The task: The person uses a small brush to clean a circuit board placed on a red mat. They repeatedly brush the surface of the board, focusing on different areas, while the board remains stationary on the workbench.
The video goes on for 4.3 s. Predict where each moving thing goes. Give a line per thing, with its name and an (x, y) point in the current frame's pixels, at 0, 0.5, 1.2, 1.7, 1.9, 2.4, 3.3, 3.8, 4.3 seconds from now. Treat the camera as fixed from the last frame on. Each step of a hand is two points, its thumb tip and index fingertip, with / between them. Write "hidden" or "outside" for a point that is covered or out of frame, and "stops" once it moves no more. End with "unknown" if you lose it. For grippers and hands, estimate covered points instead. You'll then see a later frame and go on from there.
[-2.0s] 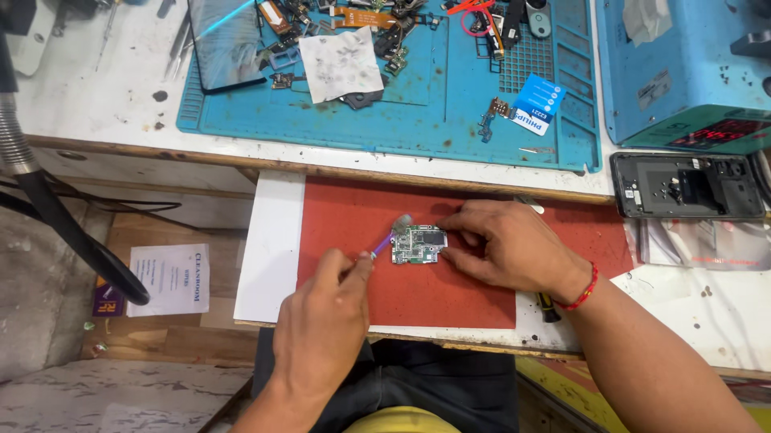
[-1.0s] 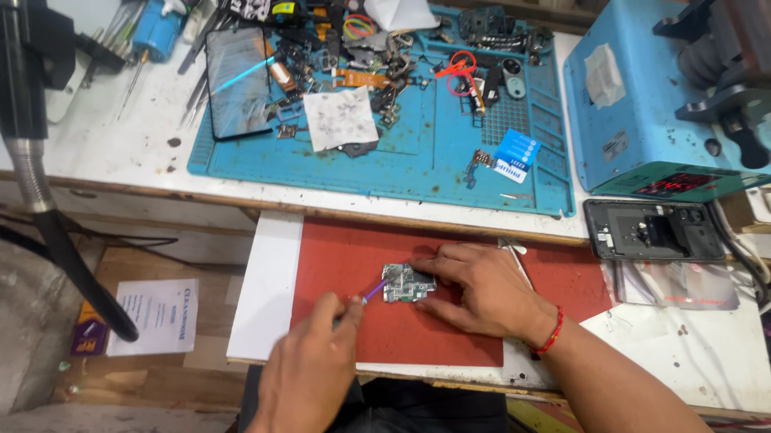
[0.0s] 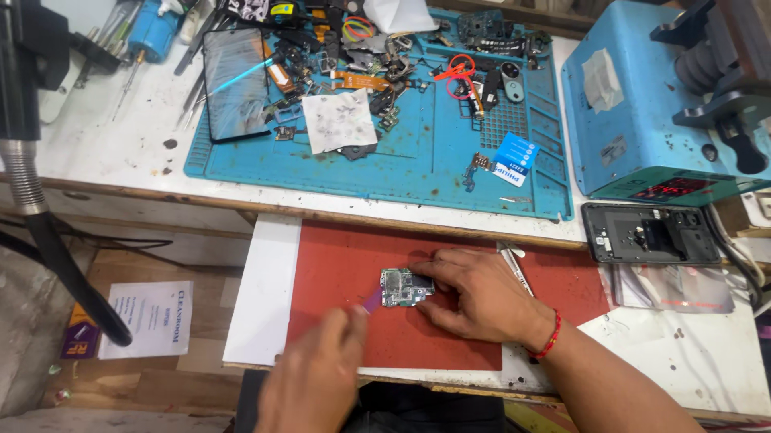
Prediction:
purple toothbrush: (369, 304) (384, 319) (379, 313) (381, 316) (360, 298) (369, 300) (365, 304) (367, 325) (474, 318)
left hand: (349, 336)/(361, 307) (362, 348)/(379, 320) (359, 342)/(373, 315) (359, 348)/(370, 318) (339, 335)/(348, 306) (345, 338)/(354, 308) (346, 337)/(354, 309) (363, 335)/(383, 329) (403, 315)/(393, 265)
right hand: (427, 308)/(413, 265) (428, 305)/(411, 263) (429, 307)/(415, 267) (425, 305)/(412, 267) (426, 309)/(414, 270) (426, 307)/(413, 270) (421, 310)/(411, 269) (406, 329)/(403, 293) (464, 331)/(454, 312)

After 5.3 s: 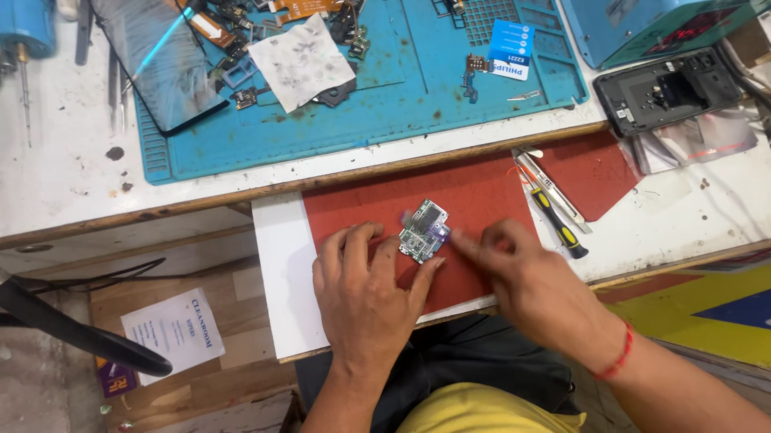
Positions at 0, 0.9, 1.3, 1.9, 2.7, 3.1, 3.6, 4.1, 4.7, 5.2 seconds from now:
purple toothbrush: (445, 235) (447, 233) (448, 235) (438, 249) (451, 261) (431, 249) (456, 232) (458, 218) (439, 251) (452, 224)
left hand: (437, 267)/(394, 244) (438, 271)/(397, 250) (439, 270)/(400, 250) (436, 267)/(398, 248) (440, 277)/(394, 237) (436, 278)/(381, 221) (436, 270)/(397, 243) (435, 265)/(394, 239) (433, 259)/(390, 228) (433, 263)/(390, 238)
right hand: (499, 279)/(454, 234) (497, 268)/(462, 231) (504, 275)/(463, 237) (498, 289)/(449, 249) (510, 292)/(461, 254) (486, 295)/(446, 249) (502, 272)/(470, 231) (499, 254)/(468, 213) (488, 298)/(450, 241) (507, 263)/(465, 217)

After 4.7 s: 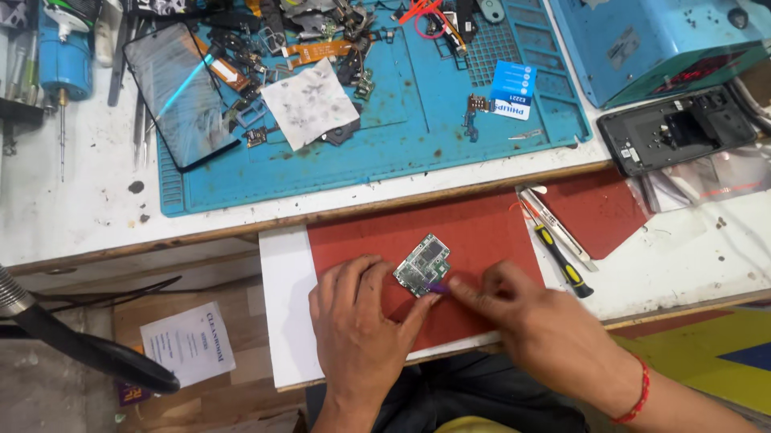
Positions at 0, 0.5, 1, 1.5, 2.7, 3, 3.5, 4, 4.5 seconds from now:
purple toothbrush: (440, 289) (454, 261) (465, 258) (452, 271) (456, 281) (458, 272) (463, 264) (459, 302) (466, 292)
left hand: (431, 299)/(388, 267) (431, 303)/(389, 276) (430, 306)/(391, 279) (430, 303)/(392, 280) (431, 305)/(393, 280) (432, 307)/(397, 282) (430, 310)/(401, 281) (431, 310)/(391, 261) (427, 311)/(388, 261)
right hand: (489, 341)/(451, 279) (510, 304)/(467, 254) (516, 299)/(473, 250) (509, 314)/(462, 267) (521, 328)/(468, 283) (511, 312)/(465, 270) (519, 306)/(472, 265) (520, 339)/(469, 301) (520, 330)/(480, 287)

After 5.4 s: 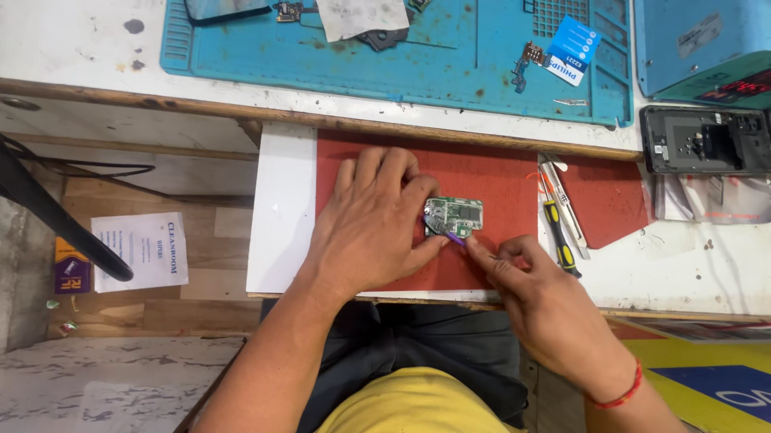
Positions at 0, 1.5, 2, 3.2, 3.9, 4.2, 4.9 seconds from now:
purple toothbrush: (458, 241) (472, 232) (442, 225) (475, 207) (474, 207) (440, 236) (428, 215)
small green circuit board: (453, 216) (429, 213) (432, 207) stops
left hand: (442, 245)/(426, 194) (432, 248)/(400, 209) (429, 244)/(401, 206) (430, 242)/(404, 207) (431, 243)/(404, 207) (428, 244)/(402, 206) (431, 243)/(399, 184)
right hand: (503, 290)/(471, 246) (514, 283)/(482, 234) (494, 282)/(454, 230) (510, 254)/(485, 204) (511, 253)/(484, 203) (496, 281)/(451, 231) (488, 267)/(448, 219)

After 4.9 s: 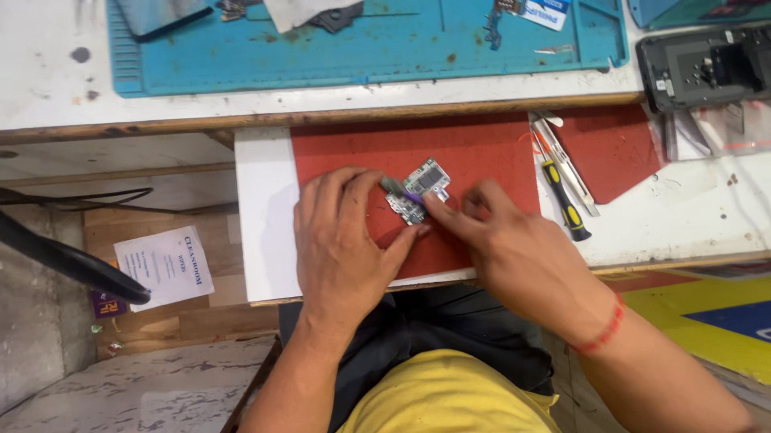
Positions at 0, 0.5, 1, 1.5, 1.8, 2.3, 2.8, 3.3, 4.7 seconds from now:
purple toothbrush: (418, 198) (461, 202) (445, 176) (442, 172) (424, 198) (428, 188) (454, 170) (431, 171) (443, 200)
left hand: (422, 229)/(378, 175) (419, 234)/(379, 182) (417, 225)/(376, 191) (418, 222)/(380, 195) (416, 220)/(379, 190) (415, 221)/(379, 192) (415, 221)/(379, 195) (411, 221)/(387, 191) (407, 219)/(383, 192)
right hand: (488, 243)/(438, 200) (516, 249)/(476, 196) (491, 221)/(462, 176) (485, 225)/(454, 168) (482, 242)/(441, 186) (480, 233)/(442, 187) (494, 215)/(465, 166) (480, 222)/(446, 171) (506, 241)/(451, 194)

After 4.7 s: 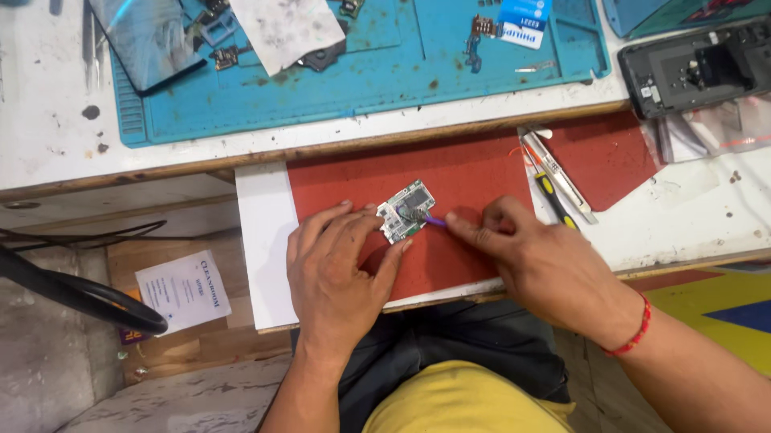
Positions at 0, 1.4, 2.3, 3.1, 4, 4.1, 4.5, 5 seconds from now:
purple toothbrush: (438, 223) (432, 208) (426, 223) (433, 207) (433, 215) (433, 211) (434, 192) (432, 193)
left hand: (402, 244)/(377, 220) (404, 247)/(380, 224) (406, 253)/(378, 227) (411, 249)/(378, 215) (403, 248)/(374, 205) (404, 247)/(371, 205) (405, 249)/(363, 209) (405, 247)/(361, 214)
right hand: (505, 259)/(446, 216) (488, 239)/(442, 203) (481, 256)/(436, 211) (483, 247)/(441, 204) (493, 253)/(442, 210) (491, 247)/(438, 205) (488, 231)/(441, 192) (484, 231)/(437, 191)

